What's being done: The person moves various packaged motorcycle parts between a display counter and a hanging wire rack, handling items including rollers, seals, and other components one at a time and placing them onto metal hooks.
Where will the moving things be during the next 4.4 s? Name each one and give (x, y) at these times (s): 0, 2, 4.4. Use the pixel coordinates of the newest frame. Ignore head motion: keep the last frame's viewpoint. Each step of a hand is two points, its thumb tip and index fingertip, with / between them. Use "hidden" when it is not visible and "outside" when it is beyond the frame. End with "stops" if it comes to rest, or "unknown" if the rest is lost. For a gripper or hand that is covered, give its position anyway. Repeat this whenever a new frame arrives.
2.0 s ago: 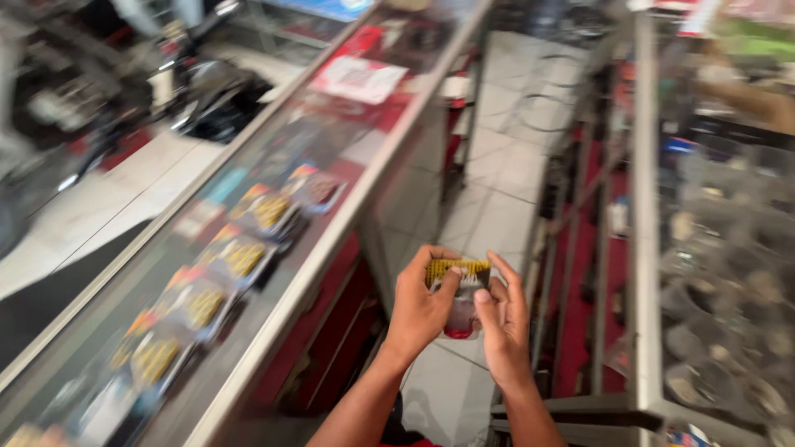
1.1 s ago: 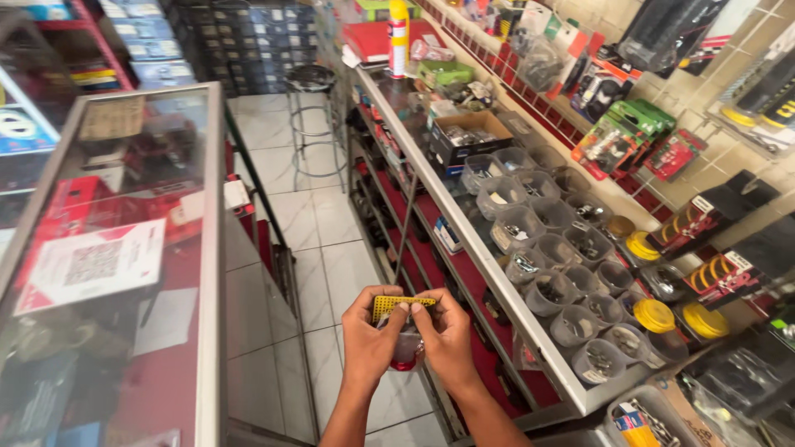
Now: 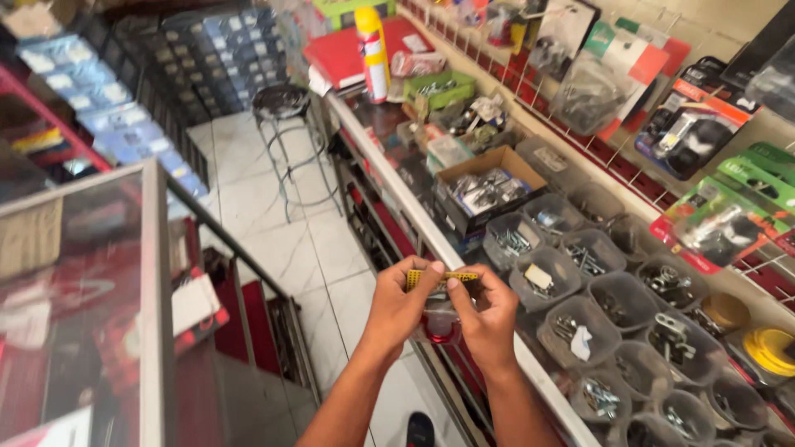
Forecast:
yellow-carded clear packet with red part: (441, 304) outside outside
left hand: (438, 262)/(442, 278) outside outside
right hand: (452, 281)/(452, 277) outside outside

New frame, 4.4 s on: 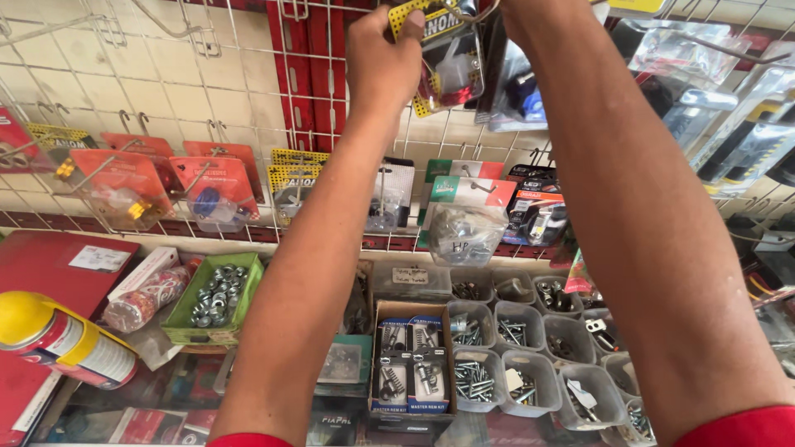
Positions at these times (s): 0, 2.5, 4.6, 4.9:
yellow-carded clear packet with red part: (445, 52) (454, 49) (452, 49) (459, 44)
left hand: (419, 14)/(415, 29) (426, 47)/outside (468, 48)/(428, 26) (472, 68)/(431, 29)
right hand: outside/(482, 6) outside (520, 44)/(542, 22) (509, 99)/(594, 26)

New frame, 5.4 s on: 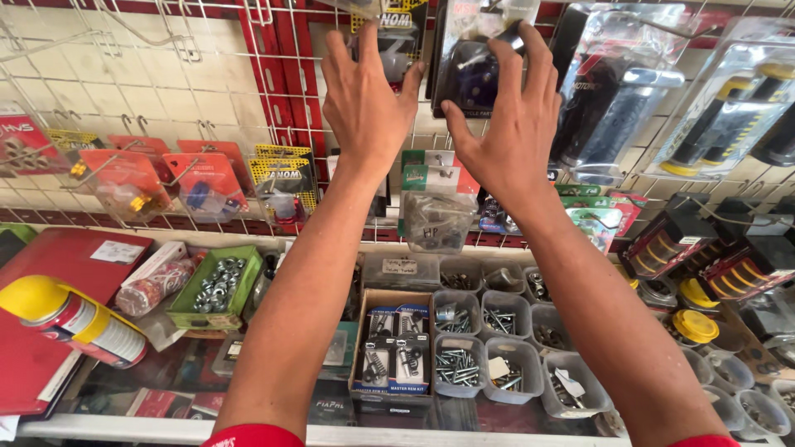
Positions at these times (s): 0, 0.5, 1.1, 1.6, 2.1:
yellow-carded clear packet with red part: (395, 42) (386, 75) (386, 75) hidden hidden
left hand: (417, 67)/(372, 21) (410, 91)/(341, 35) (340, 288)/(319, 233) outside outside
right hand: (451, 110)/(496, 47) (445, 138)/(477, 80) (368, 295)/(346, 242) outside outside

